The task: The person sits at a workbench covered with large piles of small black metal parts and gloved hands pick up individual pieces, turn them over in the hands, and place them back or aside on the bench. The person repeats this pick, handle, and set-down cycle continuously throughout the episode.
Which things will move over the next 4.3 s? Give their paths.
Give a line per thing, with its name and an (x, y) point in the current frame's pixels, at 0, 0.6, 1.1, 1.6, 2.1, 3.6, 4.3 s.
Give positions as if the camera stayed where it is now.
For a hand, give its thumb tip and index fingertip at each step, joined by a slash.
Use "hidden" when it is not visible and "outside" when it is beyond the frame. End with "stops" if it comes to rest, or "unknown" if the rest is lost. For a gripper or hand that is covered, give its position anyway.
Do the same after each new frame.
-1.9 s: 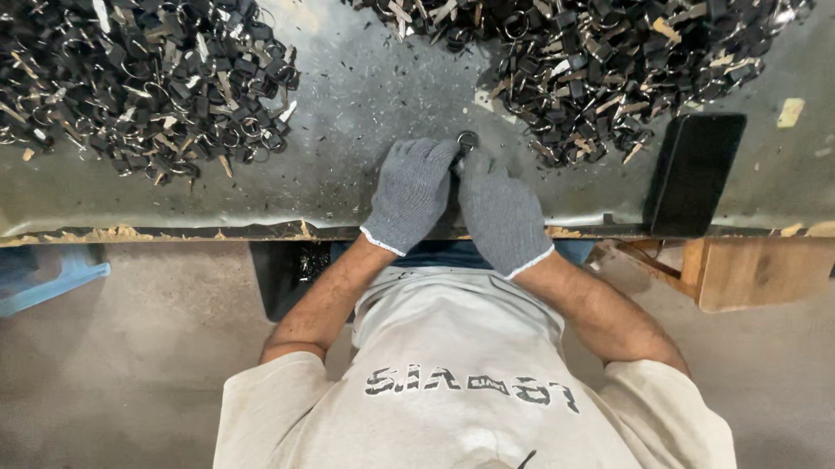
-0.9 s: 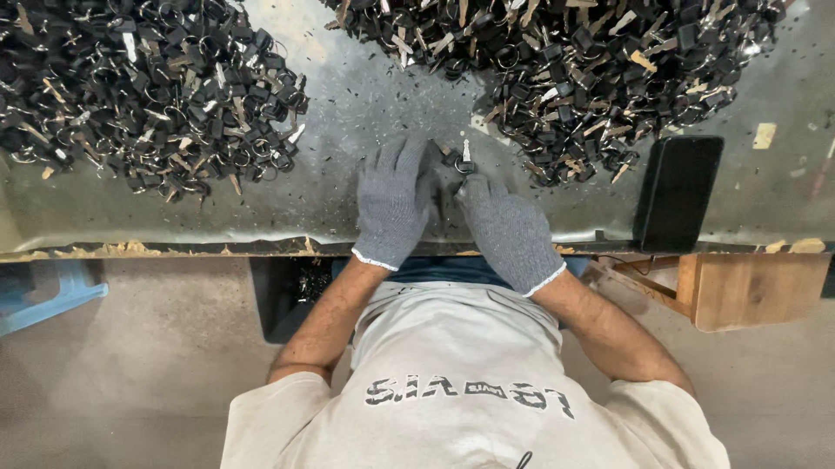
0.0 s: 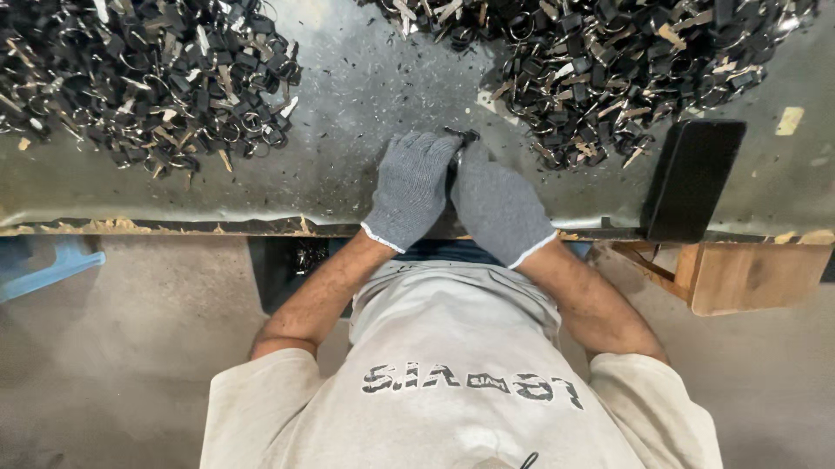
black-headed keys on a ring: hidden hidden hidden hidden hidden (486, 127) (468, 134)
left hand: (444, 169)/(457, 143) (455, 140)/(468, 112) (447, 160)/(447, 145) (444, 163)/(459, 131) (447, 172)/(440, 163) (471, 137)/(485, 114) (459, 156)/(461, 111)
right hand: (459, 180)/(473, 166) (439, 213)/(447, 181) (477, 169)/(483, 148) (461, 176)/(473, 150) (484, 176)/(494, 168) (475, 189)/(491, 162) (476, 193)/(493, 173)

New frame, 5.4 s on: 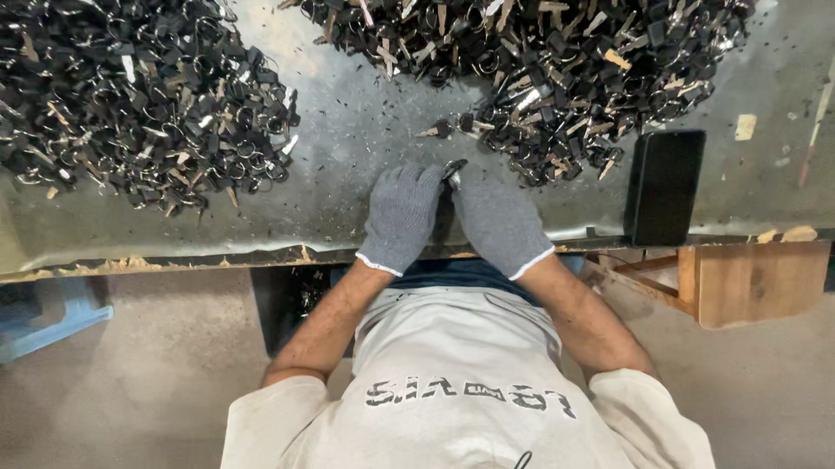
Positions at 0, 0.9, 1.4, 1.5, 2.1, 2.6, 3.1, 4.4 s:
small trimming knife with taped handle: (455, 181) (452, 195) (461, 184) (473, 176) (475, 180) (470, 185) (468, 178) (454, 183)
left hand: (435, 189)/(435, 164) (435, 202)/(427, 202) (426, 195)/(418, 184) (413, 197)/(404, 178) (432, 185)/(430, 172) (440, 186)/(435, 166) (437, 185)/(443, 164) (430, 187)/(424, 160)
right hand: (460, 195)/(470, 180) (462, 204)/(472, 192) (459, 204)/(468, 181) (466, 191)/(475, 180) (470, 196)/(485, 176) (467, 203)/(478, 186) (471, 202)/(488, 186) (451, 193)/(458, 169)

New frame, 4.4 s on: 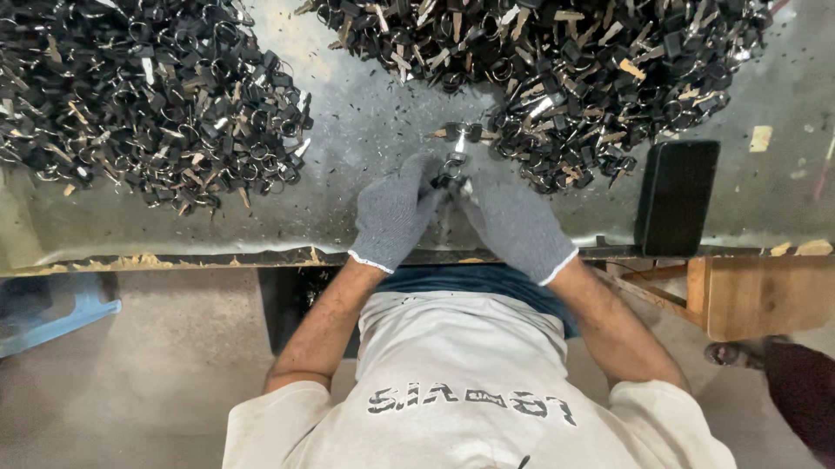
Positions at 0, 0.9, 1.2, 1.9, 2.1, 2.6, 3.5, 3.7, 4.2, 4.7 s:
left hand: (440, 193)/(435, 166) (436, 197)/(444, 175) (440, 198)/(439, 183) (442, 200)/(433, 201) (441, 194)/(430, 188) (437, 202)/(440, 189) (435, 196)/(434, 183) (436, 197)/(428, 195) (439, 202)/(430, 203) (439, 198)/(434, 189)
right hand: (461, 199)/(468, 176) (464, 203)/(473, 182) (465, 206)/(479, 186) (466, 204)/(473, 184) (466, 201)/(476, 176) (471, 205)/(473, 190) (469, 207)/(479, 190) (468, 214)/(479, 197) (456, 199)/(469, 187) (456, 209)/(463, 188)

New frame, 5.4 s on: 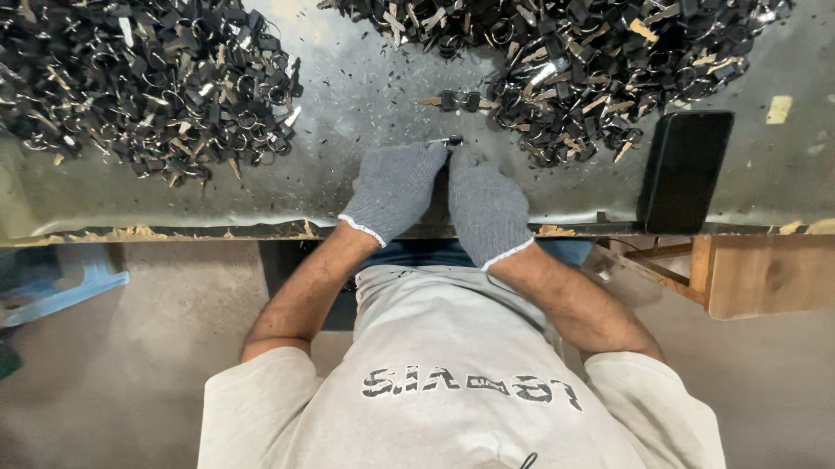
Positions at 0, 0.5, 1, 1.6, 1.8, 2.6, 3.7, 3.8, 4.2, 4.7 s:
black-headed keys on a ring: (459, 100) (459, 100) (459, 100) (459, 100) (459, 100) (452, 130) (455, 128) (451, 129) (451, 137) (452, 125)
left hand: (429, 167)/(438, 154) (427, 170)/(432, 153) (431, 168)/(434, 158) (409, 157)/(405, 149) (379, 124)/(370, 126) (436, 161)/(433, 138) (440, 162)/(438, 152) (444, 160)/(440, 149) (432, 172)/(438, 139) (435, 165)/(434, 144)
right hand: (468, 176)/(472, 163) (466, 173)/(470, 148) (463, 171)/(469, 164) (454, 178)/(465, 158) (457, 180)/(475, 163) (450, 168)/(464, 147) (462, 168)/(469, 128) (463, 166)/(466, 114) (470, 179)/(473, 156) (461, 160)/(476, 115)

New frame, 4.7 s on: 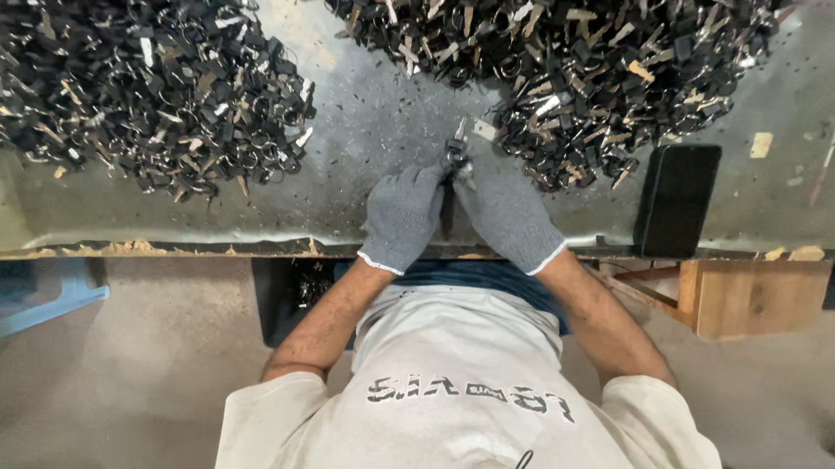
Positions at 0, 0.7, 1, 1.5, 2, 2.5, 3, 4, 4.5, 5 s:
black-headed keys on a ring: (457, 151) (459, 169) (449, 157) (459, 167) (454, 161) (452, 160) (462, 175) hidden hidden hidden
black-headed keys on a ring: hidden hidden hidden hidden hidden hidden hidden hidden (444, 225) (465, 173)
small trimming knife with taped handle: (463, 171) (462, 194) (461, 203) (476, 183) (467, 175) (463, 178) (458, 192) (477, 186) (488, 216) (479, 192)
left hand: (439, 188)/(439, 168) (440, 203)/(451, 175) (410, 179)/(396, 140) (453, 182)/(453, 165) (448, 185)/(450, 169) (444, 192)/(449, 171) (448, 202)/(439, 198) (459, 122)/(458, 103) (456, 236)/(458, 221) (451, 182)/(435, 147)
right hand: (465, 184)/(479, 142) (460, 207)/(467, 196) (464, 217)/(473, 175) (480, 205)/(492, 183) (465, 196)/(474, 169) (467, 193)/(478, 150) (460, 215)/(471, 201) (473, 203)/(494, 185) (467, 238)/(475, 204) (469, 206)/(493, 181)

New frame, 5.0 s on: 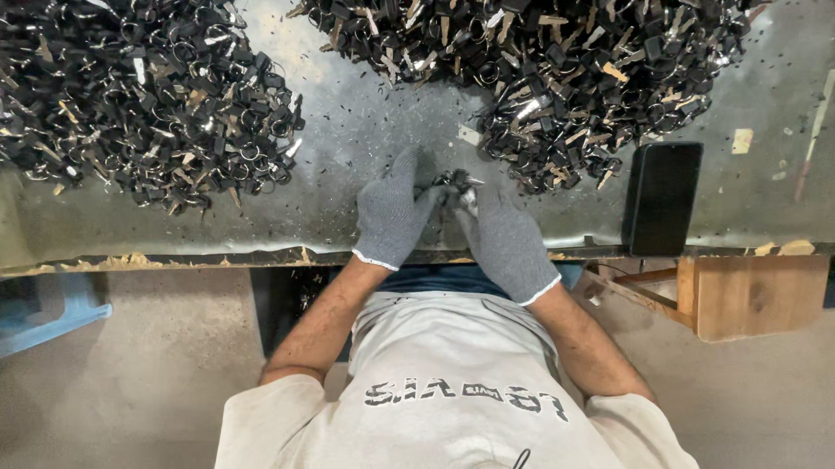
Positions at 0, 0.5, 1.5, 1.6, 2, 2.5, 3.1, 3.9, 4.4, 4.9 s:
black-headed keys on a ring: (453, 180) (452, 173) (449, 161) (452, 159) (451, 186) (439, 182) (437, 167) (441, 161) stops
small trimming knife with taped handle: (467, 198) (448, 187) (447, 193) (450, 194) (461, 197) (447, 210) (449, 187) (464, 186) (444, 197) (445, 194)
left hand: (439, 190)/(422, 155) (434, 195)/(432, 183) (430, 200)/(441, 168) (430, 197)/(443, 169) (433, 202)/(426, 195) (430, 205)/(423, 188) (434, 196)/(435, 177) (434, 195)/(430, 177) (428, 196)/(433, 167) (426, 198)/(432, 168)
right hand: (458, 212)/(481, 188) (463, 204)/(464, 180) (465, 204)/(464, 164) (456, 205)/(463, 167) (462, 214)/(471, 203) (450, 224)/(461, 194) (451, 205)/(465, 187) (454, 205)/(465, 179) (458, 206)/(463, 179) (453, 206)/(469, 185)

